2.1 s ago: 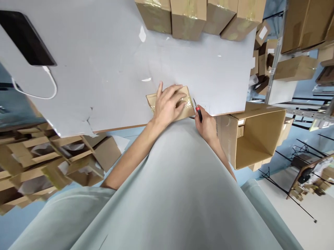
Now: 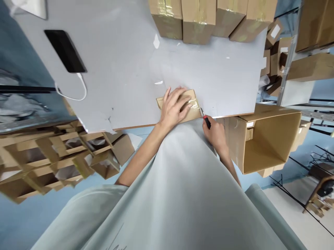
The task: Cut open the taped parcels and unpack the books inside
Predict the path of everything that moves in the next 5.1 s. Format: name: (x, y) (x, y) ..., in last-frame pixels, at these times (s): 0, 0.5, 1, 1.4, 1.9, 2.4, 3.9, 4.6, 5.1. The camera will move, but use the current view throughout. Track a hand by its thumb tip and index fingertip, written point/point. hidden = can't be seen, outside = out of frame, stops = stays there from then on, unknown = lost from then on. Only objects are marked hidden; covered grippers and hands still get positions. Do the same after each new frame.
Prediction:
small taped cardboard box: (179, 106) (169, 108) (179, 101) (182, 98) stops
red and black utility knife: (206, 120) (204, 102) (207, 98) (210, 95) (168, 100) (168, 99) (191, 98) stops
left hand: (191, 105)/(190, 98) (153, 109)/(140, 101) (150, 99)/(151, 96) (155, 93)/(157, 88) (163, 104)/(162, 92) (162, 104)/(162, 91) (165, 101)/(160, 91) stops
right hand: (205, 121)/(202, 118) (200, 97)/(199, 99) unknown

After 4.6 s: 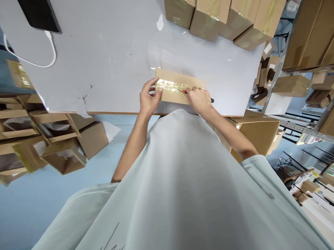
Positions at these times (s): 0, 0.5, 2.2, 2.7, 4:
small taped cardboard box: (180, 89) (179, 89) (191, 90) stops
red and black utility knife: (188, 92) (189, 92) (211, 93) (211, 93) (182, 102)
right hand: (188, 94)/(187, 93) (190, 94)/(189, 93) (204, 93)/(207, 89) (204, 91)/(207, 86) (178, 103)/(178, 101)

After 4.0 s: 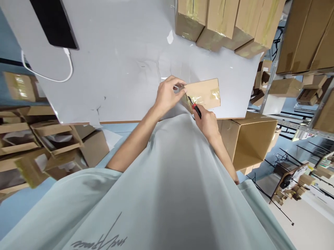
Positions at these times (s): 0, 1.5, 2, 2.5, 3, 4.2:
red and black utility knife: (196, 108) (191, 116) (222, 113) (218, 102) stops
left hand: (186, 90)/(187, 85) (185, 91)/(186, 87) (211, 98)/(212, 92) (214, 100)/(211, 97) (215, 101)/(214, 96) (218, 101)/(218, 95)
right hand: (193, 110)/(191, 108) (195, 122)/(194, 121) (220, 113)/(217, 109) (220, 105)/(217, 97) stops

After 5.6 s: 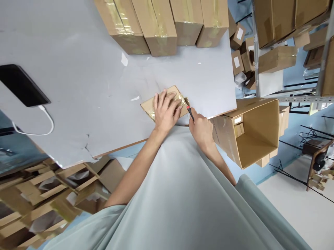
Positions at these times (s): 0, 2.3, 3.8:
small taped cardboard box: (164, 105) (152, 110) (152, 113)
red and black utility knife: (189, 111) (193, 96) (196, 105)
left hand: (181, 106)/(181, 102) (117, 111)/(121, 109) (156, 135)/(161, 135)
right hand: (192, 117)/(191, 108) (191, 100)/(191, 98) (162, 90)/(157, 88)

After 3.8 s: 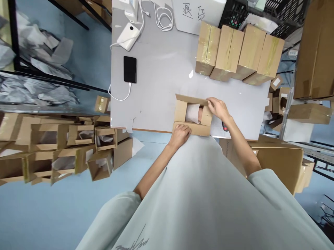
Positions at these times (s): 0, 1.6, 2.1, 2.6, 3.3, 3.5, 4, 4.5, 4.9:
small taped cardboard box: (193, 115) (192, 119) (189, 119) (188, 120) (192, 118) (195, 118) (196, 120) (192, 117) (192, 117)
small peach-colored book: (200, 114) (200, 114) (199, 114) (197, 115) (184, 108) (180, 107) (182, 104) (204, 129) (202, 123)
left hand: (186, 133)/(189, 135) (193, 122)/(195, 115) (195, 118)/(195, 115) (196, 113)/(195, 113) (175, 114)/(174, 118) (170, 114)/(167, 119) (170, 111)/(170, 113) (180, 132)/(181, 121) (188, 128)/(188, 126)
right hand: (209, 102)/(205, 100) (205, 125)/(202, 120) (201, 122)/(197, 120) (200, 122)/(197, 122) (204, 117)/(201, 116) (200, 117)/(198, 116) (206, 122)/(204, 126) (204, 133)/(204, 128) (206, 130)/(207, 121)

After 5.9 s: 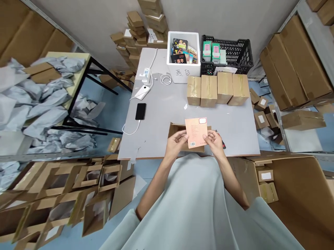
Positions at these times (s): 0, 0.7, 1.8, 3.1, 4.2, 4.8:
left hand: (189, 134)/(188, 131) (196, 140)/(199, 136) (194, 140)/(195, 141) (196, 141)/(198, 139) (192, 136)/(192, 135) (190, 136)/(191, 135)
right hand: (203, 135)/(205, 133) (198, 134)/(197, 134) (193, 136)/(194, 135) (193, 140)/(191, 134) (196, 139)/(194, 133) (206, 134)/(202, 133)

